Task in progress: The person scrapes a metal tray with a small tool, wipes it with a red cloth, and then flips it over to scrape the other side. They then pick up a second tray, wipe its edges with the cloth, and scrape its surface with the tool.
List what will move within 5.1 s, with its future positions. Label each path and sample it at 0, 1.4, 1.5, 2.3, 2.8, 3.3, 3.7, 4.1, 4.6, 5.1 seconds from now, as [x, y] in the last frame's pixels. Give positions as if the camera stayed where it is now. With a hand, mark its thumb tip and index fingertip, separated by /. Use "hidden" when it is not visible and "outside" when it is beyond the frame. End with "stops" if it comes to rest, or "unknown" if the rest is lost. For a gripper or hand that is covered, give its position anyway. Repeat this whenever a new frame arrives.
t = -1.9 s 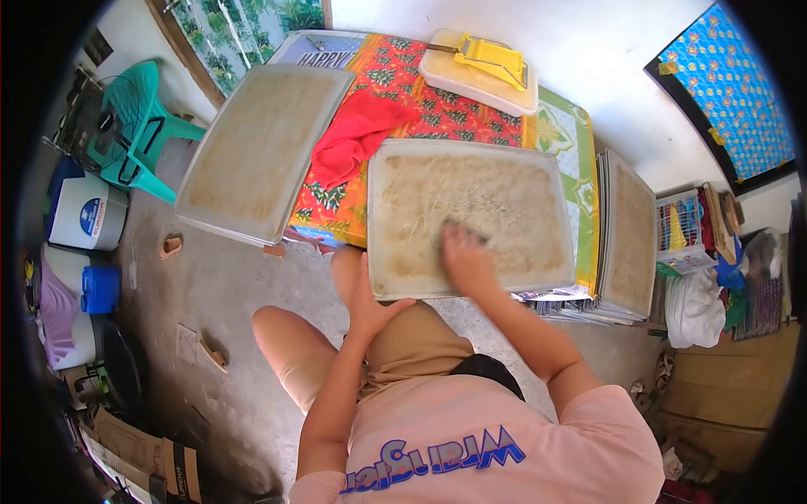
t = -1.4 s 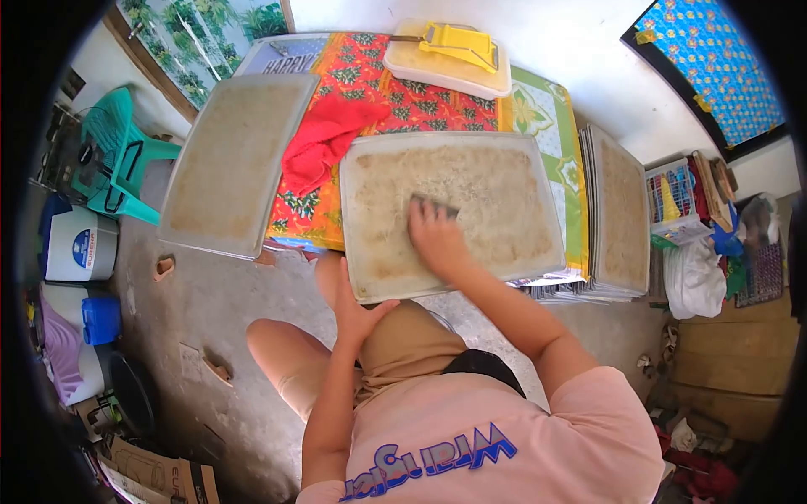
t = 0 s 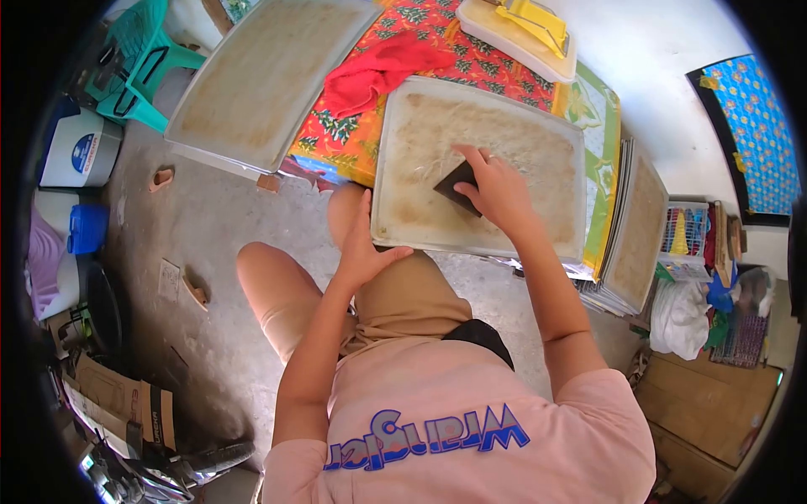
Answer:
small dark rectangular scraper: [462, 189] [397, 209] [417, 185] [426, 189] [439, 149] [416, 129] [434, 139] [429, 180] [480, 180] [486, 190]
right hand: [460, 186]/[460, 155] [399, 220]/[390, 207] [413, 204]/[407, 191] [423, 200]/[421, 182] [427, 172]/[428, 156] [401, 142]/[407, 125] [411, 156]/[417, 140] [421, 184]/[426, 167] [460, 189]/[466, 176] [471, 198]/[477, 185]

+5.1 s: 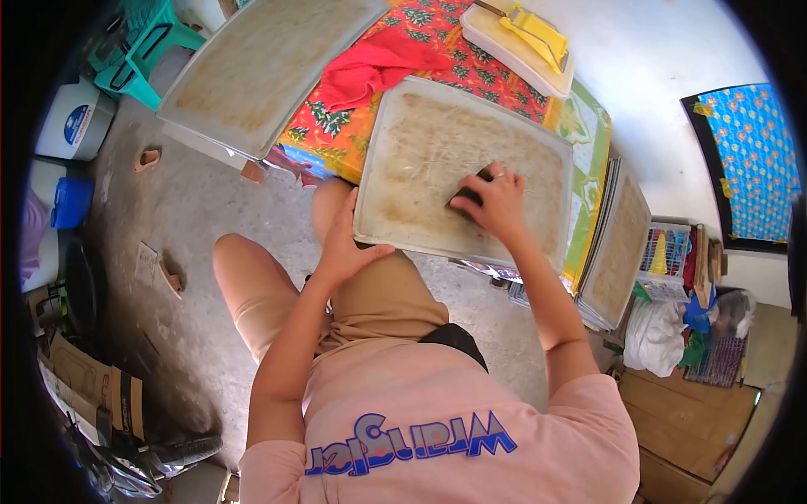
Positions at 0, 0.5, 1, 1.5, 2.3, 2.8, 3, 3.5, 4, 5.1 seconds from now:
small dark rectangular scraper: [472, 195] [441, 209] [419, 189] [418, 177] [432, 91] [418, 108] [424, 104] [424, 109] [427, 110] [478, 131]
right hand: [457, 202]/[464, 190] [432, 215]/[438, 201] [407, 204]/[410, 188] [397, 199]/[402, 183] [415, 89]/[427, 76] [408, 116]/[414, 101] [413, 112]/[419, 97] [413, 118]/[417, 103] [411, 118]/[417, 103] [462, 126]/[472, 113]

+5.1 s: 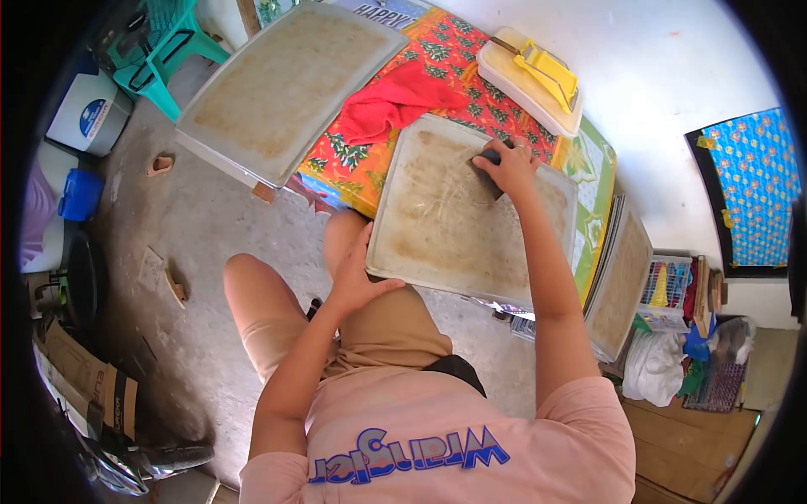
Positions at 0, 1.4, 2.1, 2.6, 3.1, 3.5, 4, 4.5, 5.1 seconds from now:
small dark rectangular scraper: [489, 171] [470, 187] [460, 235] [417, 248] [449, 292] [458, 292] [447, 268] [460, 281] [474, 278]
stained metal baking tray: [473, 210] [476, 212] [493, 219] [493, 219] [475, 216] stops
left hand: [402, 283]/[368, 223] [403, 284]/[371, 224] [430, 295]/[426, 248] [399, 272]/[414, 243] [428, 299]/[454, 287] [437, 293]/[459, 282] [423, 281]/[452, 269] [441, 287]/[464, 274] [455, 278]/[478, 269]
right hand: [474, 165]/[484, 153] [449, 192]/[457, 179] [470, 245]/[474, 231] [436, 274]/[442, 250] [567, 218]/[590, 216] [573, 212]/[591, 214] unknown

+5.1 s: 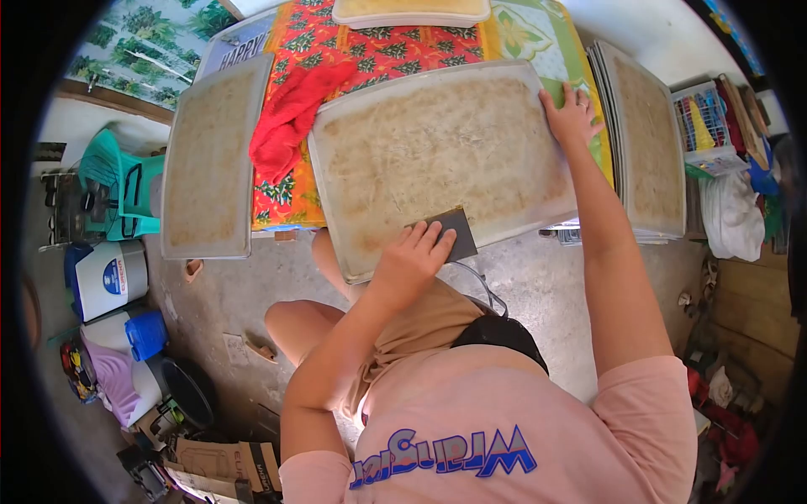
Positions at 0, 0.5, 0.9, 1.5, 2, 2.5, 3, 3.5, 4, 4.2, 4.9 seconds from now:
small dark rectangular scraper: [446, 237] [424, 202] [428, 214] [460, 219] [464, 216] [482, 232] [454, 195] [441, 185] [429, 172] [435, 190] [420, 232]
left hand: [426, 247]/[444, 226] [407, 224]/[424, 201] [403, 228]/[421, 204] [444, 237]/[460, 216] [452, 234]/[467, 212] [466, 241]/[481, 220] [440, 215]/[453, 191] [423, 200]/[436, 175] [418, 196]/[430, 174] [417, 204]/[430, 182] [403, 243]/[417, 220]

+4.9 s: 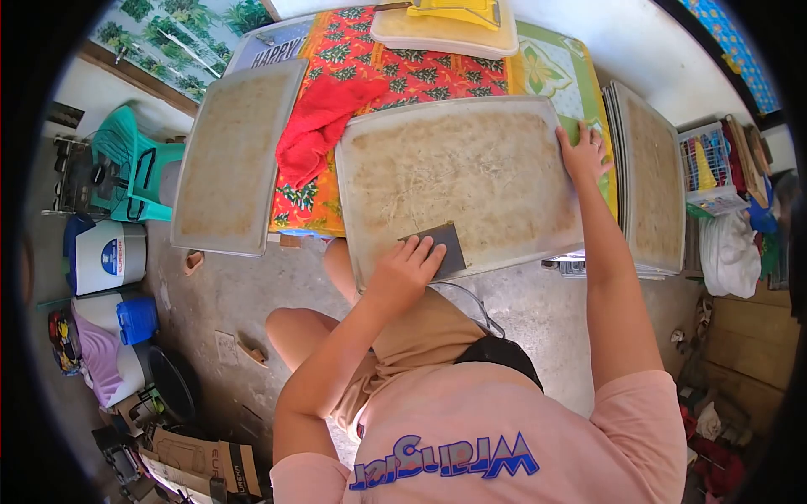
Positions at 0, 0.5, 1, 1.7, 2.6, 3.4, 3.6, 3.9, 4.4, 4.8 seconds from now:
small dark rectangular scraper: [436, 251] [466, 245] [498, 261] [495, 249] [514, 259] [519, 253] [516, 243] [519, 251] [506, 228] [501, 243]
left hand: [419, 260]/[435, 239] [452, 267]/[470, 246] [482, 267]/[498, 250] [482, 262]/[497, 245] [502, 267]/[516, 250] [505, 264]/[519, 248] [506, 258]/[520, 241] [508, 262]/[521, 245] [494, 244]/[507, 228] [485, 250]/[501, 234]

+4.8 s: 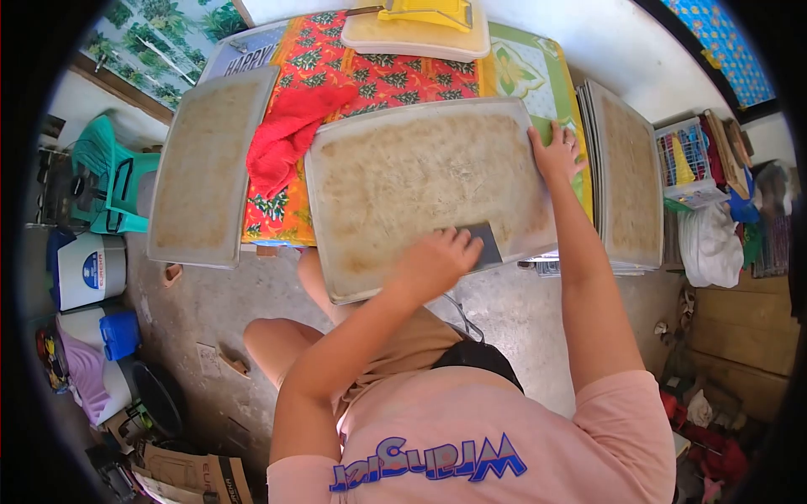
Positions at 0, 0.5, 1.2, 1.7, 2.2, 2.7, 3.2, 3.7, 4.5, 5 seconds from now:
small dark rectangular scraper: [473, 247] [452, 247] [416, 250] [400, 209] [424, 220] [417, 195] [423, 208] [447, 226] [433, 232] [432, 262]
left hand: [457, 254]/[472, 238] [440, 263]/[456, 244] [402, 269]/[415, 246] [392, 233]/[403, 211] [410, 232]/[421, 214] [410, 217]/[420, 197] [409, 229]/[423, 208] [423, 233]/[441, 215] [415, 245]/[430, 225] [413, 274]/[432, 255]

